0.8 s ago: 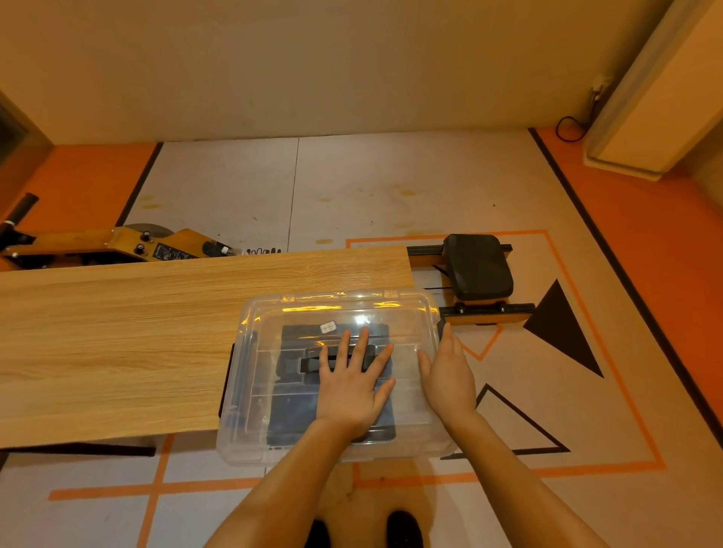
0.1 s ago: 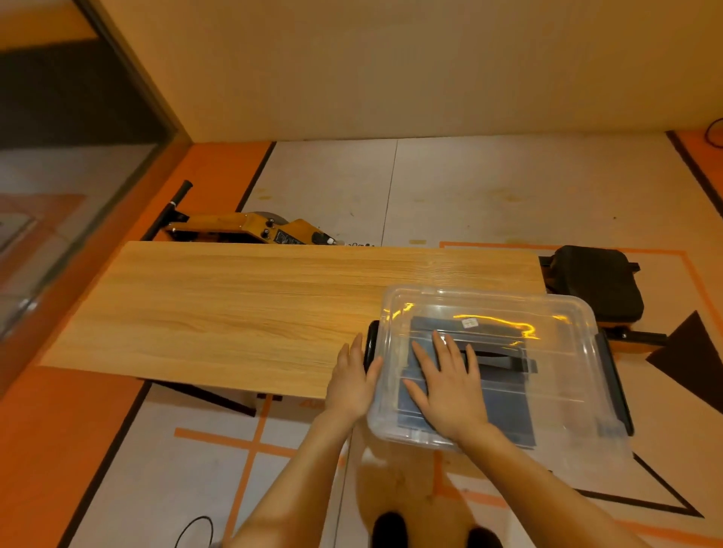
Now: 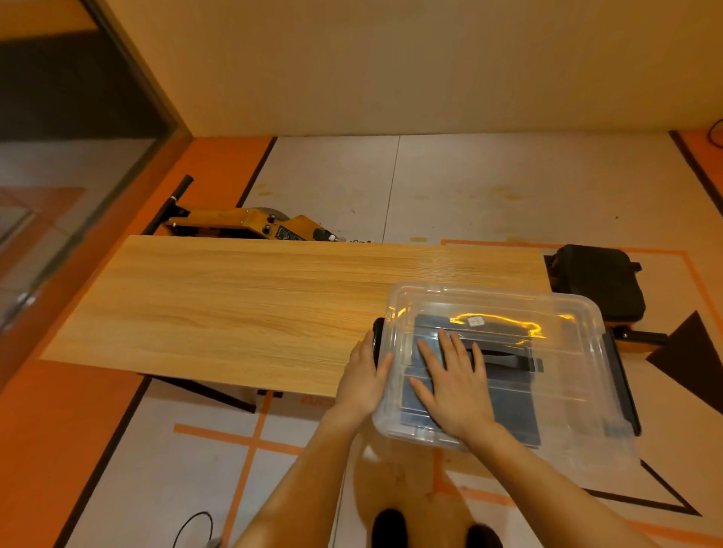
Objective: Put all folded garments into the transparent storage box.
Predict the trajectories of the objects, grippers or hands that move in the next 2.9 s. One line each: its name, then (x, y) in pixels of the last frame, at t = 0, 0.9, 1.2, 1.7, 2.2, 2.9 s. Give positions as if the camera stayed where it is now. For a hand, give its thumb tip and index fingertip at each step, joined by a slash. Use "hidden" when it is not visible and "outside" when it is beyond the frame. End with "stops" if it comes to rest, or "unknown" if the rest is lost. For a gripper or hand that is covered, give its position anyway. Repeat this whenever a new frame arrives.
left hand: (393, 350)/(371, 328) (401, 349)/(381, 314) (428, 357)/(390, 313) (427, 358)/(391, 314) (427, 358)/(392, 316) (416, 348)/(398, 317)
right hand: (413, 372)/(425, 349) (416, 373)/(430, 338) (415, 374)/(431, 340) (430, 381)/(440, 339) (428, 381)/(441, 336) (432, 379)/(439, 331)

